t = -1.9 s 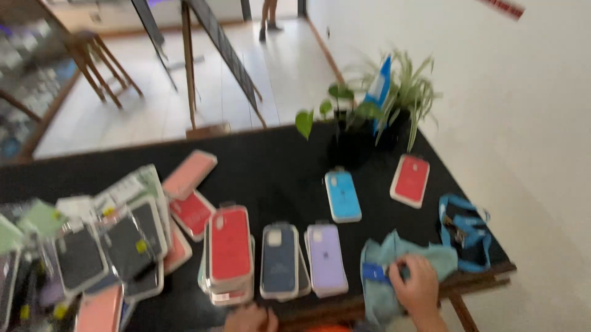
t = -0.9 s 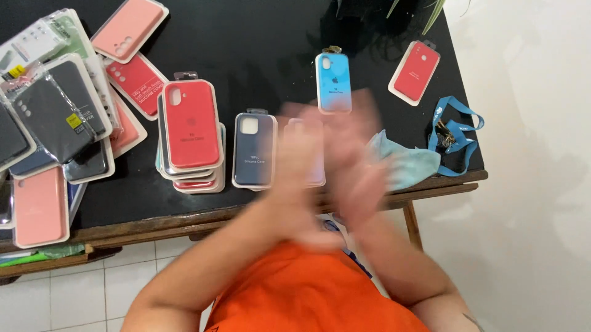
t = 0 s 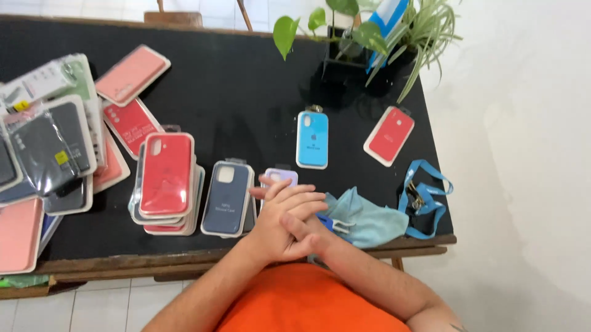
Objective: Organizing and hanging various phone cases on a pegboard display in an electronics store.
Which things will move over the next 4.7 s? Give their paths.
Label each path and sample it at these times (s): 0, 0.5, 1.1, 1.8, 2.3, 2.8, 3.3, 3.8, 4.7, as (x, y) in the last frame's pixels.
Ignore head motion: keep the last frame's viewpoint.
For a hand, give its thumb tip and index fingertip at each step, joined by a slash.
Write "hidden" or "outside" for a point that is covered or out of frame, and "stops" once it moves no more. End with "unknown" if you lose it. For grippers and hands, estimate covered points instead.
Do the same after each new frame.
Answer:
stack of packaged lavender phone cases: (279, 189) (280, 203) (280, 205) (279, 202) (280, 193) (280, 193) (283, 197) (283, 201) (280, 210)
left hand: (317, 240)/(326, 205) (266, 232)/(268, 209) (256, 238)/(258, 218) (256, 241)/(259, 220) (282, 269)/(286, 232) (277, 248)/(273, 209) (277, 244)/(274, 213) (279, 246)/(277, 226) (278, 246)/(271, 226)
right hand: (295, 207)/(282, 191) (289, 224)/(288, 210) (284, 229)/(289, 228) (274, 235)/(285, 207) (287, 224)/(286, 205) (288, 222)/(292, 202) (284, 226)/(294, 206) (288, 229)/(296, 210) (282, 229)/(296, 213)

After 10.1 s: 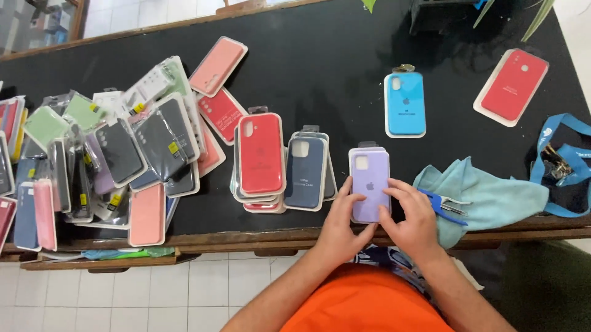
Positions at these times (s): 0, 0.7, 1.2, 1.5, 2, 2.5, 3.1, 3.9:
right hand: (383, 203)/(384, 190) (381, 201)/(389, 186) (377, 201)/(389, 178) (375, 207)/(389, 177) (373, 207)/(391, 171) (378, 203)/(391, 175) (376, 199)/(387, 175) (399, 201)/(396, 169)

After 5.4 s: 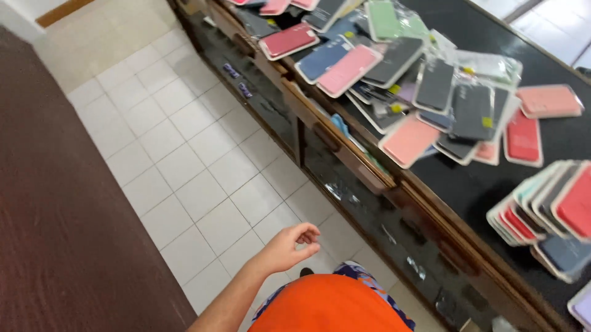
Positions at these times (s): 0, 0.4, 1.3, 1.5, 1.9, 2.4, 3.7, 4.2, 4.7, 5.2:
left hand: (319, 246)/(320, 238) (273, 224)/(275, 216) (205, 104)/(206, 99) (174, 77)/(178, 70) (150, 30)/(156, 26) outside outside outside outside (120, 26)/(133, 30)
right hand: (559, 296)/(572, 285) (359, 201)/(358, 193) (230, 67)/(230, 66) (190, 55)/(192, 51) (157, 16)/(158, 16) outside outside outside outside (112, 55)/(116, 54)

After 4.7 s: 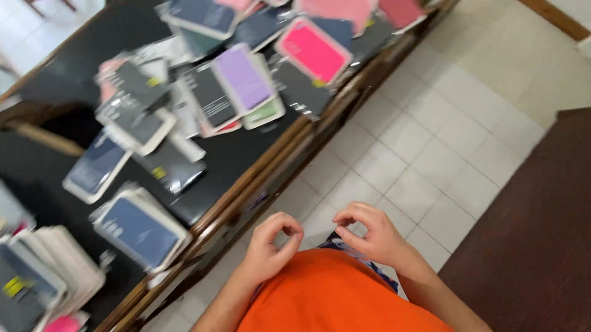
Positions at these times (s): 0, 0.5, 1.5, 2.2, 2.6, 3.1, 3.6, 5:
left hand: (298, 233)/(301, 237) (427, 195)/(425, 178) (560, 17)/(557, 15) outside outside outside outside outside
right hand: (338, 227)/(335, 224) (462, 201)/(458, 196) (548, 71)/(544, 70) unknown

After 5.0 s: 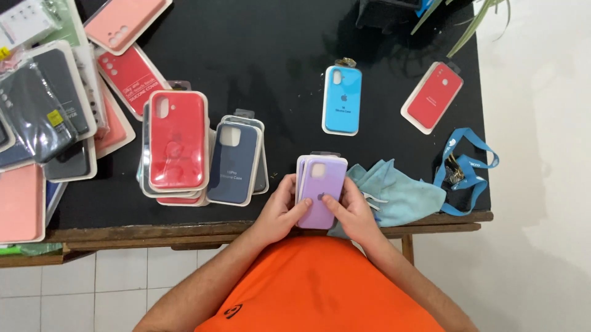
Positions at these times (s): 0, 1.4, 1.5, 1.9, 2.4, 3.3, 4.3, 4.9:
stack of packaged lavender phone cases: (319, 192) (275, 227) (264, 244) (182, 317) outside outside outside outside
left hand: (309, 198)/(307, 180) (272, 247)/(259, 228) (261, 264)/(248, 247) outside/(163, 326) outside outside outside unknown
right hand: (326, 198)/(328, 176) (288, 227)/(276, 201) (275, 242)/(262, 219) (193, 309)/(179, 297) outside outside outside unknown

